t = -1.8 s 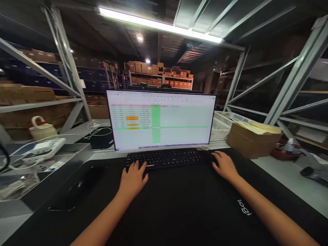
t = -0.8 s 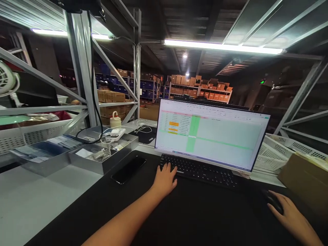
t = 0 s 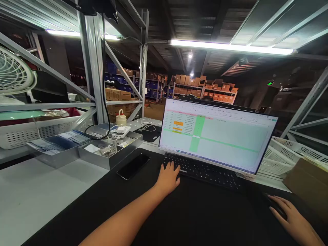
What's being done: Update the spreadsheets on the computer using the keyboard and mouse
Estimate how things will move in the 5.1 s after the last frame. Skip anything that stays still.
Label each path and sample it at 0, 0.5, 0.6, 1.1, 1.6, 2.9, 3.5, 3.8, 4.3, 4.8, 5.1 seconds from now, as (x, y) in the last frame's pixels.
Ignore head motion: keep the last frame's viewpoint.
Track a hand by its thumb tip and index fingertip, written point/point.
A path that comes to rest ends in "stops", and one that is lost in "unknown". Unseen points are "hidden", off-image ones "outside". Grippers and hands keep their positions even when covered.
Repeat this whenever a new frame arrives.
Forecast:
black computer mouse: (277, 207) (277, 206) (277, 207) (276, 204) (276, 205) (276, 206) (279, 206) (279, 206) (279, 206) (264, 191) (280, 206)
right hand: (271, 207)/(268, 197) (271, 207)/(268, 197) (271, 208)/(268, 197) (272, 206)/(269, 195) (272, 207)/(270, 195) (270, 205)/(267, 195) (242, 192)/(239, 180) (231, 177)/(229, 174) (231, 179)/(229, 172) (257, 191)/(255, 186) (273, 205)/(273, 196)

